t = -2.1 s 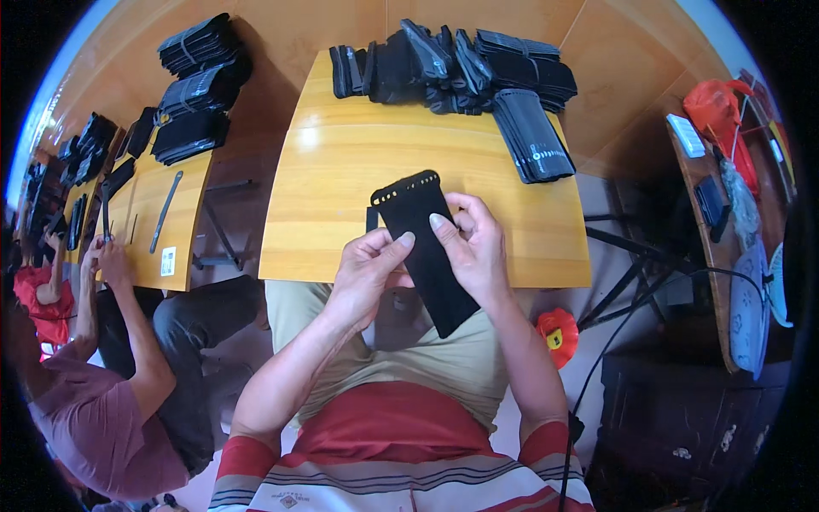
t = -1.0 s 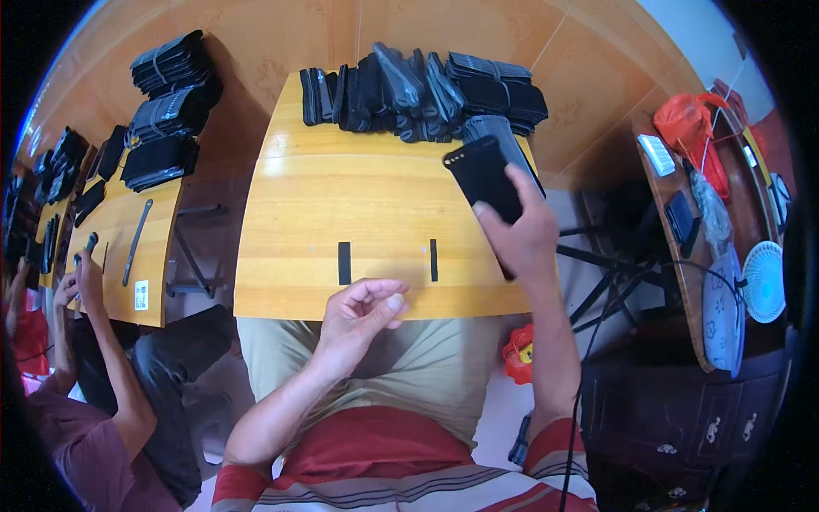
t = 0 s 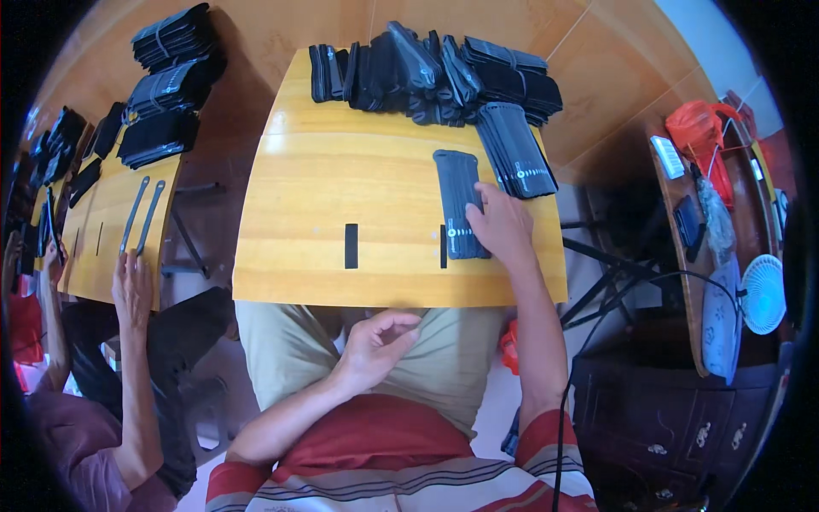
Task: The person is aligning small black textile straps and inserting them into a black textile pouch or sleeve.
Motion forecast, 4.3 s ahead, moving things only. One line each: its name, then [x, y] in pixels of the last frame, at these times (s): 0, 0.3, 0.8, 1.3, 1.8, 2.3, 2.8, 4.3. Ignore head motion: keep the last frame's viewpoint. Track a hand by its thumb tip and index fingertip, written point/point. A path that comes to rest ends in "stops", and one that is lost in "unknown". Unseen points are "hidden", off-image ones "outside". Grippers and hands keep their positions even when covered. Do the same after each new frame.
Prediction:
black textile sleeve with eyelets: [461, 205] [464, 210] [479, 188] [389, 265] [397, 274] [448, 227] [534, 145] [519, 144]
left hand: [414, 335]/[416, 321] [412, 338]/[413, 327] [413, 339]/[414, 330] [397, 268]/[409, 262] [409, 296]/[429, 297] [419, 301]/[433, 285] [419, 334]/[424, 311] [417, 345]/[420, 325]
right hand: [468, 209]/[485, 188] [463, 253]/[472, 225] [490, 235]/[490, 222] [465, 314]/[473, 300] [400, 334]/[423, 276] [446, 272]/[470, 220] [518, 164]/[553, 126] [508, 141]/[521, 129]

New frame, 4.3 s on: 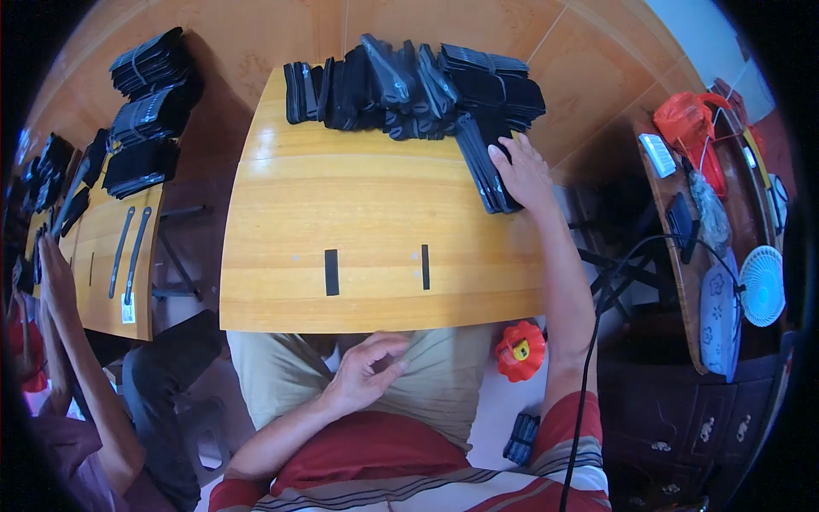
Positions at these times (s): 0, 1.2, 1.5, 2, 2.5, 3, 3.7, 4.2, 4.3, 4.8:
bundle of black straps: [292, 93] [292, 93] [292, 93] [292, 93] [292, 93] [290, 90] [284, 98] [270, 145] [261, 163] [238, 221]
smaller bundle of black straps: [303, 92] [303, 92] [303, 92] [303, 92] [303, 92] [298, 84] [288, 93] [271, 136] [260, 154] [237, 212]
left hand: [406, 366]/[408, 346] [404, 363]/[407, 348] [404, 362]/[403, 347] [400, 359]/[400, 343] [402, 357]/[404, 338] [406, 352]/[407, 333] [404, 351]/[404, 330] [374, 358]/[379, 338] [320, 321]/[324, 299] [268, 231]/[273, 229]
right hand: [492, 151]/[505, 136] [477, 141]/[487, 119] [482, 136]/[496, 113] [428, 103]/[438, 96] [295, 121]/[314, 112] [302, 120]/[311, 119] [300, 115]/[312, 109] [299, 168]/[306, 152] [297, 189]/[300, 171] [279, 246]/[278, 242]

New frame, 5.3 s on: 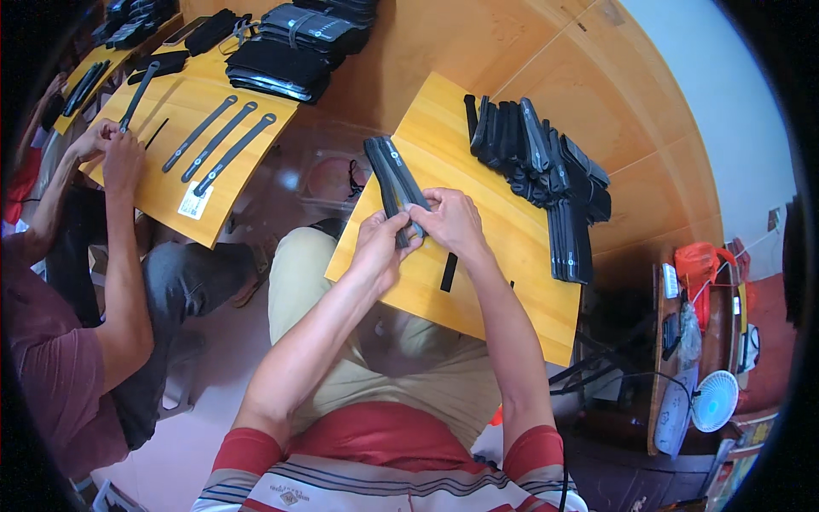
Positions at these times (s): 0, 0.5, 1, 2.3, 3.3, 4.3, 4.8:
bundle of black straps: [386, 188] [390, 179] [405, 181] [467, 280] [394, 363] [323, 417] [323, 419]
smaller bundle of black straps: [404, 179] [450, 149] [453, 106] [461, 119] stops
left hand: [405, 211]/[408, 211] [407, 211]/[405, 205] [418, 226]/[419, 217] [451, 329]/[457, 301] [374, 339]/[405, 346] [251, 359]/[274, 373] [236, 366]/[263, 375]
right hand: [414, 207]/[421, 203] [448, 178]/[462, 166] [444, 124]/[455, 126] [471, 315]/[471, 290] [407, 386]/[407, 369] [354, 439]/[344, 432] [365, 439]/[348, 428]

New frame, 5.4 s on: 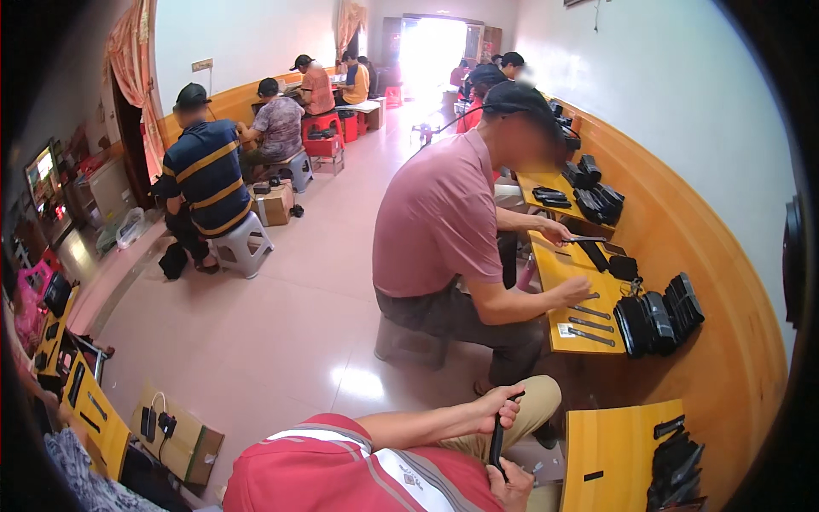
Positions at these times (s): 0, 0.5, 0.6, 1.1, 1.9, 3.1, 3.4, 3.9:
bundle of black straps: [498, 436] [515, 437] [517, 435] [526, 436] [567, 451] [579, 455] [577, 456] [572, 450]
left hand: [522, 382]/[516, 398] [540, 383]/[532, 400] [542, 379]/[532, 397] [547, 375]/[539, 393] [557, 482]/[560, 477] [553, 486]/[566, 478] [548, 489]/[564, 478] [544, 484]/[557, 477]
right hand: [495, 467]/[494, 461] [503, 468]/[512, 464] [503, 467]/[514, 464] [515, 469]/[528, 465] [542, 489]/[562, 485] [547, 495]/[552, 493] [545, 495]/[550, 492] [541, 491]/[546, 488]

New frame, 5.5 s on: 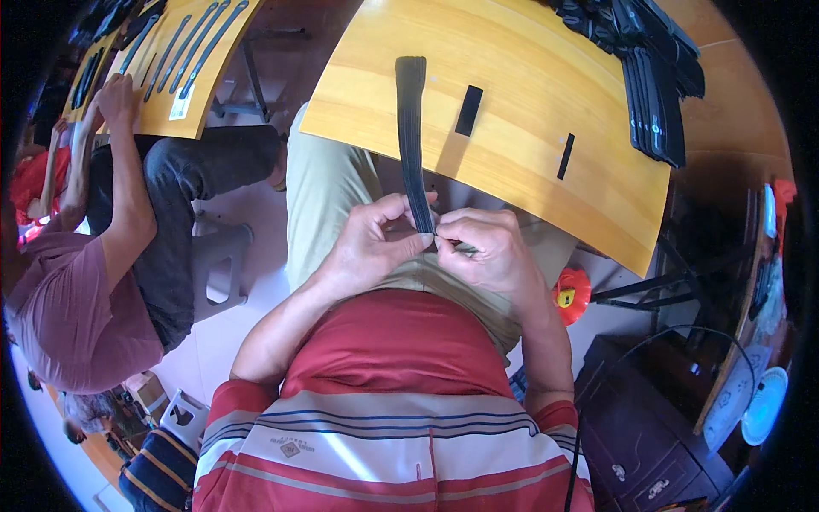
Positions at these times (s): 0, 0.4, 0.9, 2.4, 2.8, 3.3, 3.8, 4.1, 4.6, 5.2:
bundle of black straps: [409, 147] [417, 147] [423, 170] [466, 181] [474, 188] [432, 184] [411, 180] [417, 205] [389, 198] [387, 211]
left hand: [429, 240]/[436, 219] [432, 237]/[434, 205] [427, 246]/[428, 216] [463, 267]/[468, 253] [461, 278]/[466, 269] [439, 271]/[449, 252] [429, 268]/[439, 250] [416, 303]/[424, 296] [408, 281]/[420, 267] [400, 294]/[411, 293]
right hand: [443, 241]/[445, 236] [444, 239]/[445, 232] [439, 249]/[441, 242] [478, 262]/[477, 259] [468, 280]/[473, 265] [449, 276]/[448, 265] [440, 265]/[441, 260] [443, 283]/[441, 281] [413, 281]/[410, 265] [425, 270]/[426, 263]

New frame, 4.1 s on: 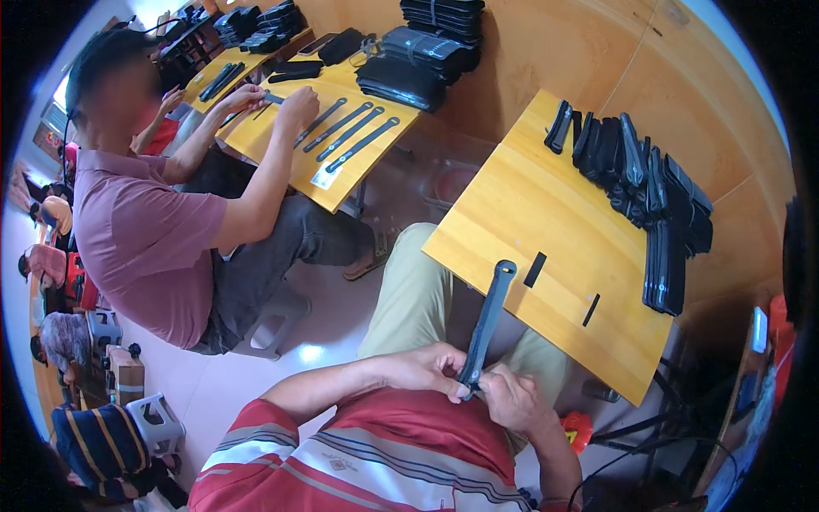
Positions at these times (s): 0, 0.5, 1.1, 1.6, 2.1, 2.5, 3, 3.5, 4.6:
bundle of black straps: [486, 326] [470, 317] [471, 324] [440, 341] [413, 324] [415, 320] [421, 318] [433, 311] [446, 296]
single gray-black strap: hidden hidden hidden [639, 203] [501, 184] [507, 175] [506, 160] stops
left hand: [467, 394]/[473, 391] [467, 377]/[476, 370] [464, 381]/[468, 384] [408, 397]/[414, 392] [401, 379]/[409, 374] [406, 375]/[414, 367] [414, 375]/[421, 367] [431, 368]/[436, 360] [448, 357]/[456, 352]
right hand: [487, 385]/[488, 383] [467, 379]/[473, 365] [484, 369]/[487, 364] [678, 211]/[673, 206] [515, 219]/[517, 217] [490, 212]/[499, 207] [488, 191]/[493, 185] [486, 204]/[492, 191] [459, 363]/[455, 352]

